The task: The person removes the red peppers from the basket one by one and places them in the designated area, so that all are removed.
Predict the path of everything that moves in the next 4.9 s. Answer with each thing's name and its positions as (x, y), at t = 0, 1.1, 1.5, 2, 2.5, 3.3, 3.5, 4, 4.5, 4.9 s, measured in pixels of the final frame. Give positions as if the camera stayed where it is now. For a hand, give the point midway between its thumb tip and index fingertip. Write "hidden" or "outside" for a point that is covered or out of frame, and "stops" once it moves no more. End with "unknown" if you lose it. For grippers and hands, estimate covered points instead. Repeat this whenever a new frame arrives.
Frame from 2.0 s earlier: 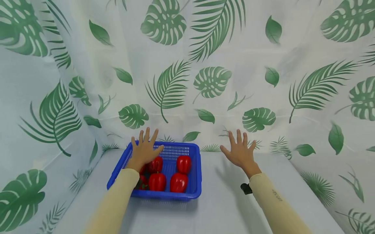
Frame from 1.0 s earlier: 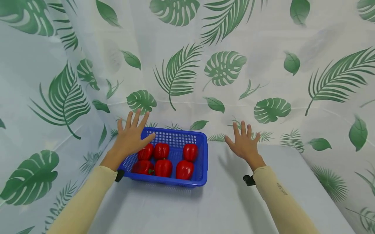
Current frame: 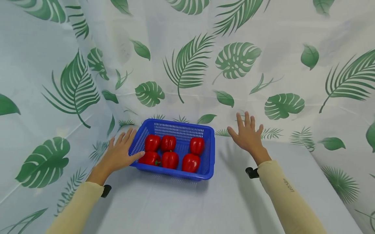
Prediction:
left hand: (146, 141) (146, 148) (146, 149) (147, 149) stops

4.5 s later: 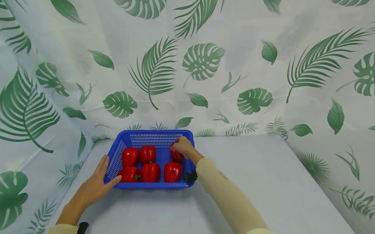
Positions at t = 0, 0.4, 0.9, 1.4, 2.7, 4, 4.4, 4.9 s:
red bell pepper: (177, 152) (171, 153) (170, 153) (170, 153) (169, 151) (168, 141) (172, 139) (181, 135)
right hand: (180, 145) (177, 147) (176, 149) (176, 149) (176, 145) (174, 134) (179, 131) (187, 128)

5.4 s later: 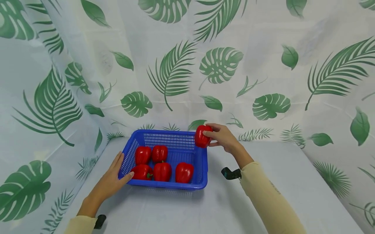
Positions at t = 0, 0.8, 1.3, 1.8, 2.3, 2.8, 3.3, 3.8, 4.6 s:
red bell pepper: (203, 136) (212, 140) (215, 145) (218, 152) (220, 158) (220, 158) stops
right hand: (211, 129) (221, 133) (224, 138) (225, 145) (227, 151) (228, 152) (228, 152) (228, 151) (238, 134)

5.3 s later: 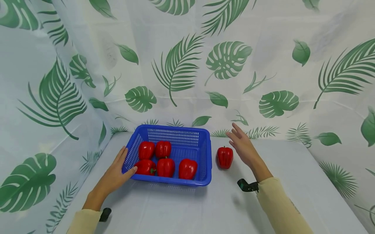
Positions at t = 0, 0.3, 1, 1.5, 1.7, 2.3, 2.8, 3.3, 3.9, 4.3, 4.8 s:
right hand: (236, 127) (230, 126) (214, 125) (204, 128) (200, 131) (192, 139) (190, 148) (188, 156) (184, 162) stops

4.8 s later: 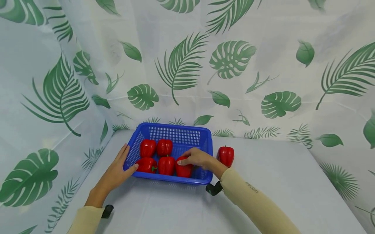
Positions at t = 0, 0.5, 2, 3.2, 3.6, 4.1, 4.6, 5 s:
red bell pepper: (184, 166) (187, 164) (200, 154) (222, 157) (224, 161) (227, 169) (228, 176) (228, 181)
right hand: (186, 161) (188, 157) (204, 144) (224, 147) (228, 151) (230, 159) (230, 167) (231, 172)

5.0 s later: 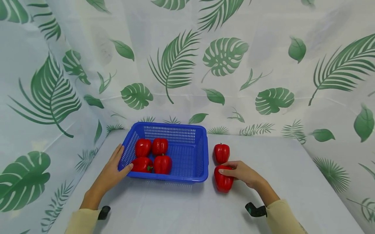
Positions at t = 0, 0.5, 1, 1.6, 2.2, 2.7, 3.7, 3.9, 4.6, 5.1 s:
right hand: (226, 169) (225, 171) (226, 171) (234, 160) (245, 144) (241, 133) (217, 121) (213, 120) (199, 120) (188, 123)

